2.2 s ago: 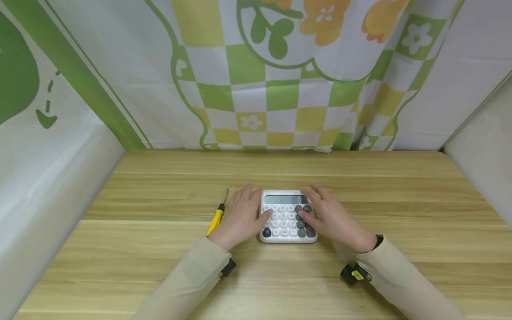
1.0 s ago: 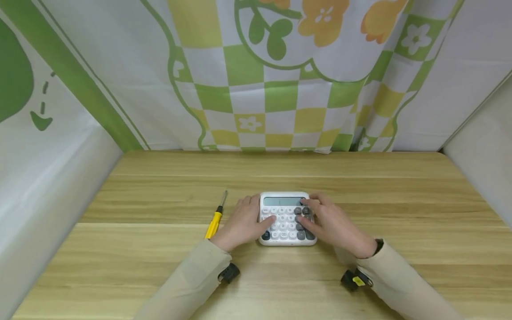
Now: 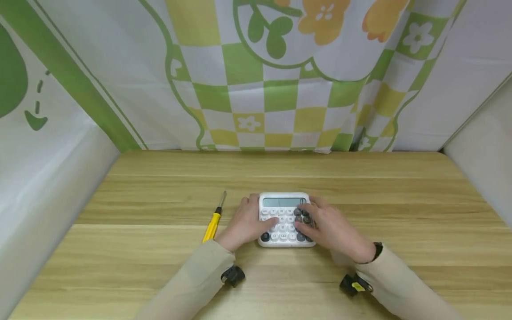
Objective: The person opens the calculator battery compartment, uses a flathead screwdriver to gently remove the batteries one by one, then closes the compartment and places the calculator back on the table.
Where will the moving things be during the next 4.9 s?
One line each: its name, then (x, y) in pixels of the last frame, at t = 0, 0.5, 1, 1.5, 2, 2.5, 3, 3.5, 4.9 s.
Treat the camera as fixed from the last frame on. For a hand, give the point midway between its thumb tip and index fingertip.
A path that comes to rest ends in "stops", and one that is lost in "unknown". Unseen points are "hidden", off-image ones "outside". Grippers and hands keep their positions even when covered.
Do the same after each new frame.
white calculator: (286, 220) (285, 219) (285, 219) (286, 218) (287, 216) (287, 213) (285, 212) (285, 209) (286, 207)
left hand: (261, 208) (262, 207) (261, 206) (262, 200) (263, 195) (262, 191) (262, 194) (272, 202) (276, 205)
right hand: (289, 214) (286, 215) (286, 216) (287, 213) (287, 212) (285, 207) (282, 206) (282, 204) (284, 200)

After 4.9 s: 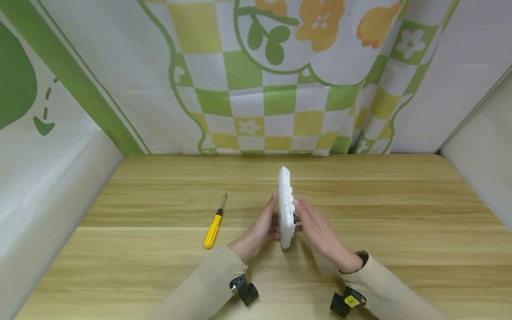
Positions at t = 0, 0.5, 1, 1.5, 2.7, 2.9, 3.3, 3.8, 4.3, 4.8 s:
left hand: (276, 206) (276, 198) (276, 199) (266, 202) (262, 207) (262, 206) (261, 208) (260, 210) (260, 212) (261, 214)
right hand: (284, 201) (285, 205) (287, 201) (291, 198) (297, 197) (299, 199) (301, 200) (300, 205) (297, 207) (297, 209)

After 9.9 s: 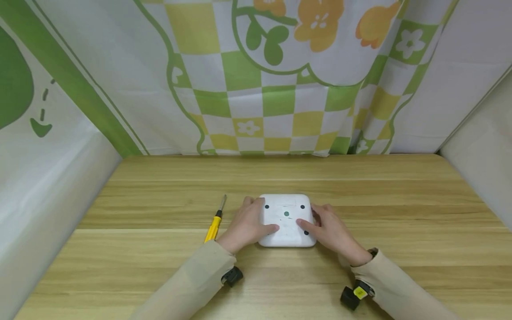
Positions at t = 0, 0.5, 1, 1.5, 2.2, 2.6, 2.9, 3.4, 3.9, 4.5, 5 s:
right hand: (296, 210) (297, 210) (296, 209) (288, 208) (281, 203) stops

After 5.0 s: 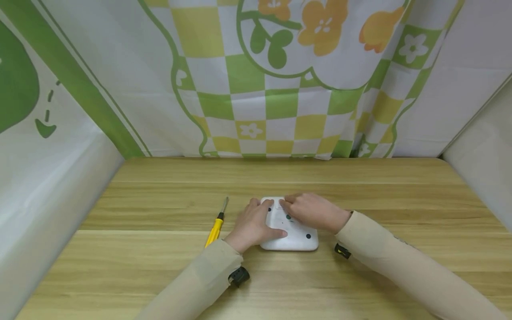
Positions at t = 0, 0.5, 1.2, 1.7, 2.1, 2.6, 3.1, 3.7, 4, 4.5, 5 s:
small white battery cover: (279, 204) (279, 203) (280, 199) (282, 198) (282, 199) (282, 199) (282, 199) (284, 199) (287, 199) (291, 199) (295, 198)

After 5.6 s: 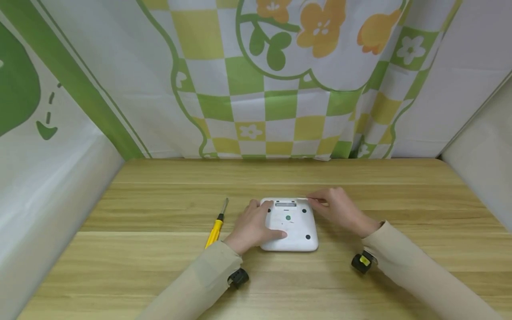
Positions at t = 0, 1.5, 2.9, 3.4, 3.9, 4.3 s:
small white battery cover: (306, 199) (324, 201) (325, 207) stops
right hand: (300, 199) (318, 201) (321, 209) stops

